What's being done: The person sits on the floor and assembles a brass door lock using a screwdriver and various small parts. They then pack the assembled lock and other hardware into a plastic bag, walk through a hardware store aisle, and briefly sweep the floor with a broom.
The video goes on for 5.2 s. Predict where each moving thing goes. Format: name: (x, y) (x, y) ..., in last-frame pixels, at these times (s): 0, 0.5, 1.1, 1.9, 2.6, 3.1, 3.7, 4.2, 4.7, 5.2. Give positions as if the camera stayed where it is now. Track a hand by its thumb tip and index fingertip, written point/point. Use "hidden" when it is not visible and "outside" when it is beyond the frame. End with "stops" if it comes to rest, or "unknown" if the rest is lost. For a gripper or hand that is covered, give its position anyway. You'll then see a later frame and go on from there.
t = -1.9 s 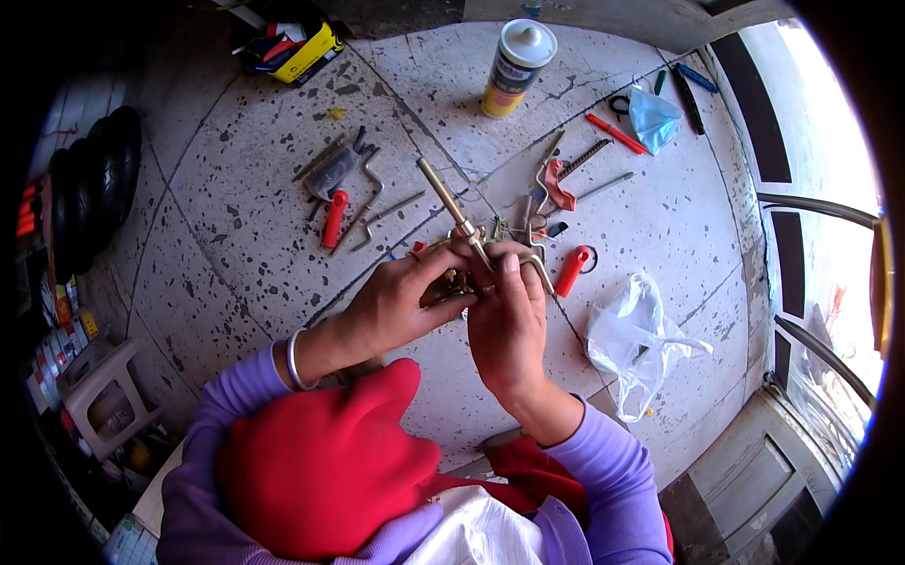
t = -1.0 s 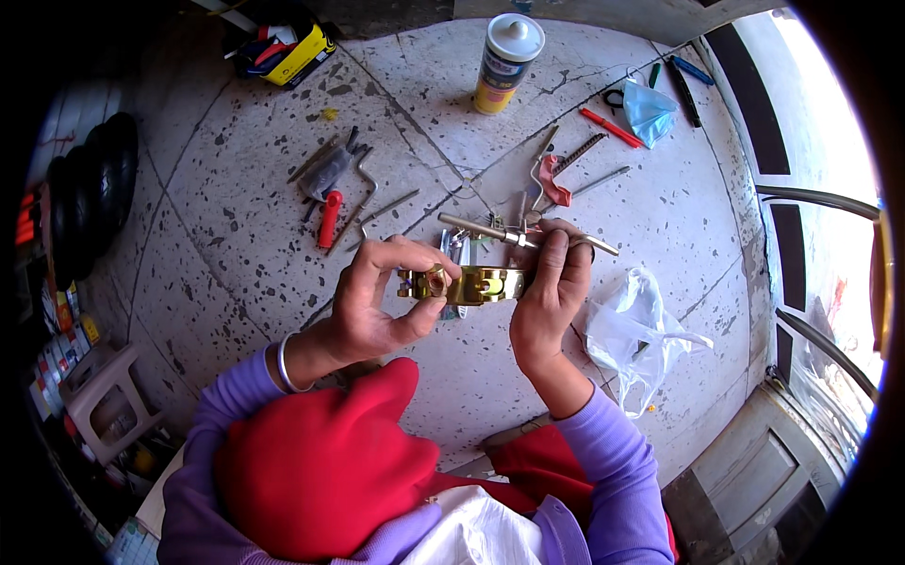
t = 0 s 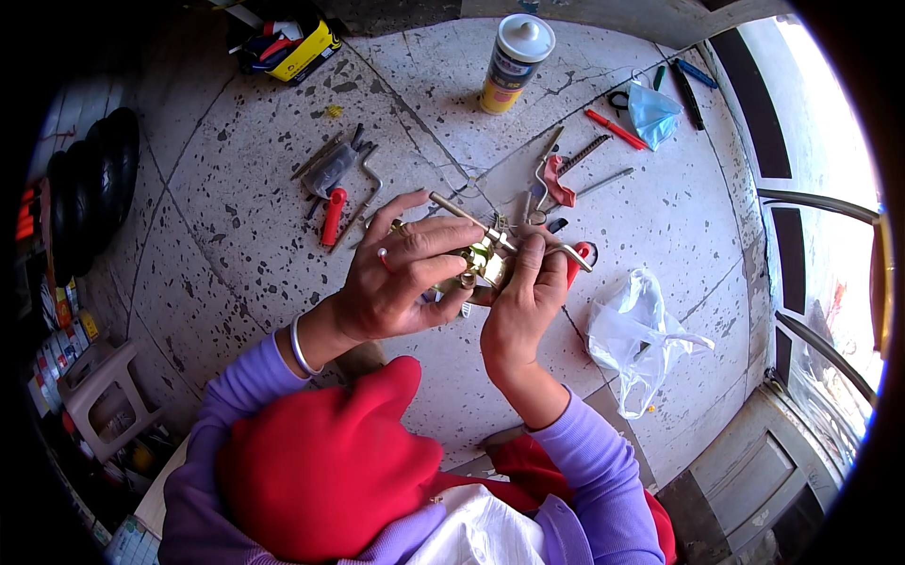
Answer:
brass band clamp: (477, 263) (479, 256) (459, 277) (477, 338) (480, 303) (474, 305) (473, 298) (462, 292) (464, 302) (467, 255)
threaded metal crank rod: (512, 243) (512, 246) (525, 266) (518, 325) (518, 280) (498, 288) (502, 280) (502, 279) (513, 285) (565, 285)
left hand: (469, 285)/(464, 265) (454, 274)/(465, 258) (450, 297)/(466, 245) (479, 214)/(487, 208) (449, 318)/(458, 297) (460, 328)/(459, 310) (451, 318)/(450, 309) (450, 310)/(441, 291) (448, 313)/(449, 284) (447, 294)/(434, 259)
right hand: (542, 238)/(523, 232) (534, 243)/(528, 232) (523, 258)/(517, 245) (538, 321)/(531, 312) (528, 280)/(515, 276) (517, 281)/(503, 278) (517, 279)/(506, 272) (495, 275)/(495, 264) (515, 278)/(510, 266) (600, 279)/(593, 260)

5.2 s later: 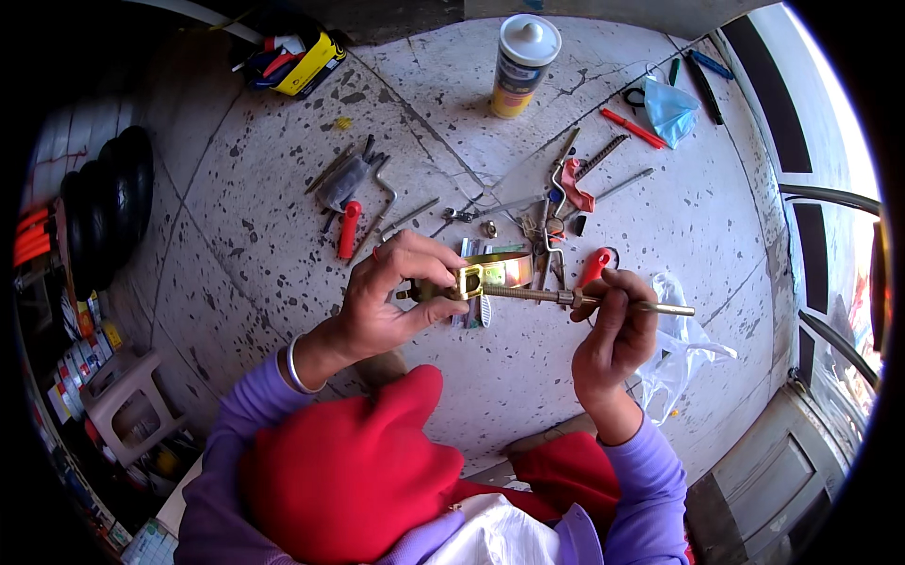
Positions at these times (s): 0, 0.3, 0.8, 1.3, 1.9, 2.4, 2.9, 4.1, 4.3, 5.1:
brass band clamp: (481, 273) (486, 279) (471, 272) (481, 296) (482, 291) (507, 354) (600, 430) (653, 429) (639, 451) (661, 446)
threaded metal crank rod: (583, 299) (565, 287) (559, 316) (558, 329) (551, 290) (591, 375) (657, 453) (678, 445) (676, 464) (693, 460)
small brass barrel nut: hidden hidden hidden hidden hidden hidden hidden (677, 367) (677, 367) (677, 398)
left hand: (463, 312)/(447, 278) (472, 319)/(460, 287) (480, 309)/(474, 283) (488, 317)/(492, 282) (449, 316)/(455, 262) (482, 381)/(496, 333) (571, 442)/(588, 399) (638, 431)/(652, 401) (628, 396)/(632, 389) (664, 409)/(673, 390)
right hand: (618, 293)/(611, 273) (589, 273)/(578, 259) (572, 307)/(568, 299) (521, 290)/(514, 270) (556, 272)/(534, 257) (550, 400)/(549, 353) (696, 433)/(630, 414) (693, 445)/(669, 427) (694, 463)/(666, 450) (714, 456)/(686, 447)

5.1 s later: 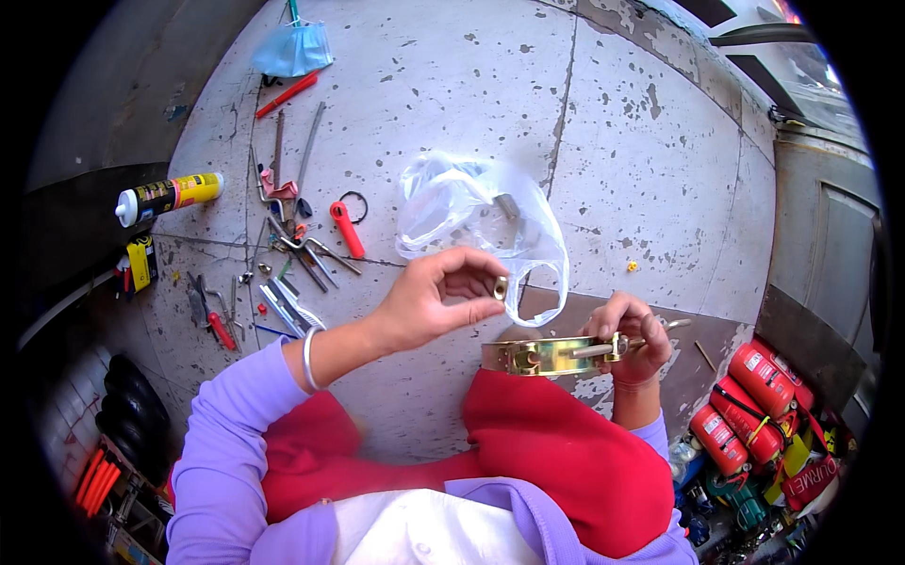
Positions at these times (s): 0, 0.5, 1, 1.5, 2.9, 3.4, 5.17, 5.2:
brass band clamp: (543, 356) (530, 361) (480, 312) (462, 313) (429, 302) (421, 340) (420, 360) (420, 361)
threaded metal crank rod: (628, 345) (613, 349) (575, 326) (545, 325) (528, 307) (507, 354) (504, 374) (504, 374)
small brass barrel nut: (501, 287) (473, 337) (420, 323) (404, 318) (377, 290) (370, 343) (371, 355) (371, 355)
left hand: (497, 311)/(502, 276) (471, 361)/(481, 314) (427, 337)/(423, 306) (412, 337)/(407, 304) (390, 319)/(393, 268) (384, 368)/(392, 321) (380, 377)/(384, 342) (381, 377)/(383, 343)
right hand: (664, 321)/(605, 332) (657, 322)/(591, 332) (614, 287)/(559, 298) (584, 294)/(526, 294) (524, 326)/(533, 310) (492, 370)/(505, 360) (491, 389)/(513, 387) (492, 389)/(514, 388)

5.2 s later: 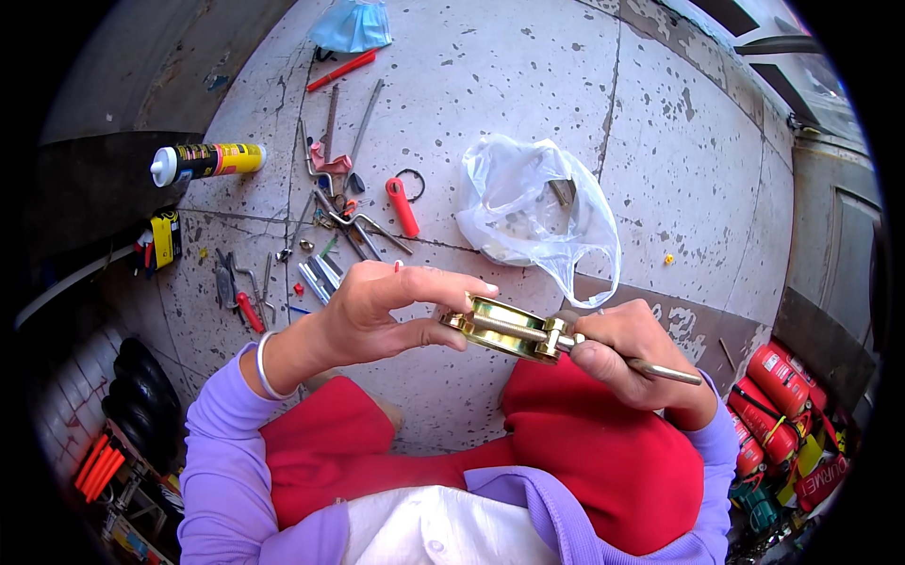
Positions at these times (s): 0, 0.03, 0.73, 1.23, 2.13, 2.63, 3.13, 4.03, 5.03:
brass band clamp: (503, 329) (504, 329) (507, 333) (508, 341) (497, 333) (502, 331) (508, 347) (488, 361) (456, 315)
threaded metal crank rod: (583, 343) (583, 344) (591, 349) (576, 362) (564, 345) (572, 345) (585, 359) (557, 365) (528, 322)
left hand: (458, 348)/(471, 308) (459, 348)/(471, 309) (463, 357)/(477, 301) (465, 361)/(492, 304) (462, 351)/(488, 299) (470, 362)/(490, 294) (465, 377)/(497, 317) (503, 397)/(509, 302) (491, 344)/(495, 296)
right hand: (573, 357)/(588, 358) (574, 357)/(589, 359) (581, 364)/(598, 366) (568, 379)/(589, 360) (552, 354)/(572, 351) (567, 349)/(575, 361) (573, 368)/(584, 362) (547, 379)/(568, 377) (590, 296)/(597, 290)

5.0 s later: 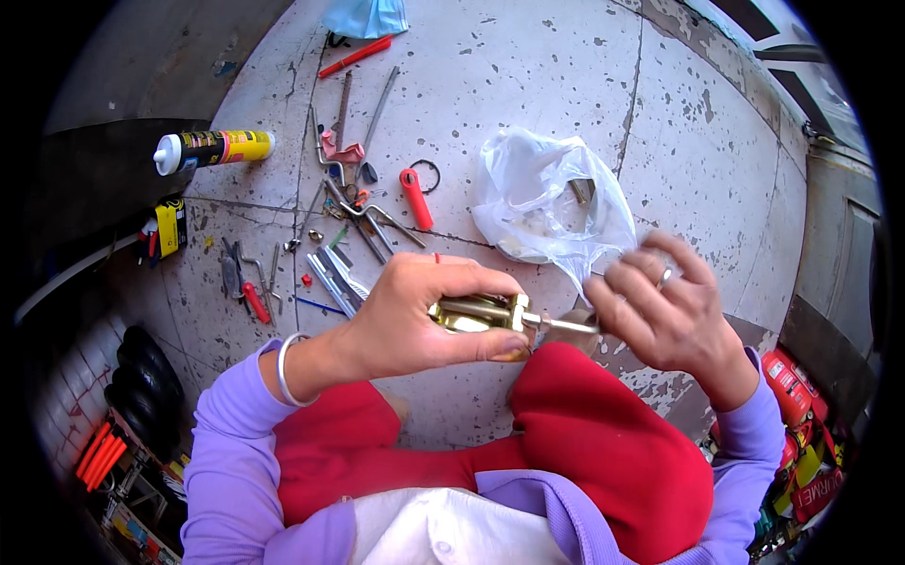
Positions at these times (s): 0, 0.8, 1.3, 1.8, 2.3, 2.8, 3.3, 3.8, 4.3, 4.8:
brass band clamp: (475, 315) (471, 318) (478, 307) (478, 316) (486, 309) (483, 289) (474, 305) (468, 275) (487, 298) (469, 280)
threaded metal crank rod: (549, 323) (536, 304) (537, 296) (537, 321) (552, 260) (544, 292) (548, 286) (535, 257) (554, 277) (531, 251)
small brass barrel nut: hidden hidden hidden (449, 308) (460, 260) (471, 279) (457, 272) (453, 237) (463, 272) (455, 241)
left hand: (511, 346)/(516, 297) (504, 324)/(502, 287) (506, 327)/(508, 284) (501, 346)/(511, 302) (500, 286)/(502, 260) (499, 313)/(502, 274) (497, 301)/(497, 277) (494, 262)/(491, 241) (501, 304)/(504, 269) (492, 262)/(490, 246)
right hand: (612, 300)/(620, 294) (564, 344)/(574, 317) (557, 311)/(566, 333) (574, 298)/(562, 311) (578, 276)/(582, 275) (584, 283)/(577, 304) (609, 265)/(603, 263) (570, 294)/(565, 297) (613, 235)/(603, 258) (570, 280)/(571, 293)

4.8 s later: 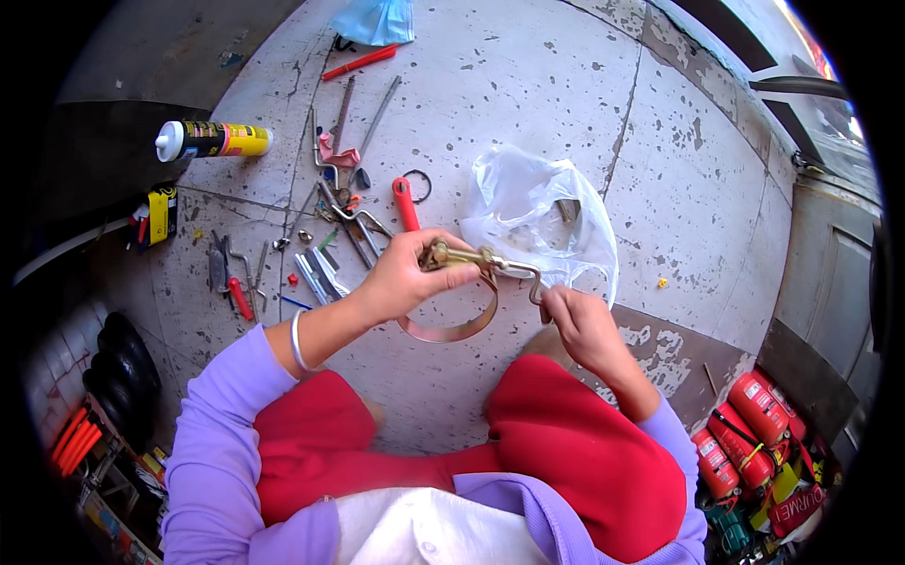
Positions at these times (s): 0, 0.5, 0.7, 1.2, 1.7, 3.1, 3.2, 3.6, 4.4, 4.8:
brass band clamp: (450, 291) (461, 309) (449, 288) (466, 307) (458, 299) (461, 294) (439, 289) (433, 305) (467, 333) (481, 309)
threaded metal crank rod: (512, 266) (523, 276) (509, 261) (531, 289) (515, 276) (517, 287) (500, 276) (498, 292) (525, 309) (540, 307)
small brass barrel nut: (438, 253) (444, 272) (436, 251) (450, 286) (447, 269) (454, 279) (437, 261) (440, 277) (467, 308) (483, 299)
left hand: (473, 275)/(471, 258) (482, 296)/(480, 278) (473, 277)/(470, 255) (485, 317)/(481, 287) (481, 293)/(477, 274) (480, 308)/(471, 280) (464, 292)/(458, 268) (461, 314)/(457, 289) (493, 342)/(484, 314) (500, 330)/(494, 298)
right hand: (548, 295)/(549, 307) (591, 250)/(587, 273) (549, 302)/(551, 316) (586, 258)/(581, 275) (548, 289)/(553, 300) (545, 290)/(548, 309) (533, 324)/(542, 332) (551, 334)/(548, 328) (560, 298)/(558, 303) (552, 308)/(552, 316)

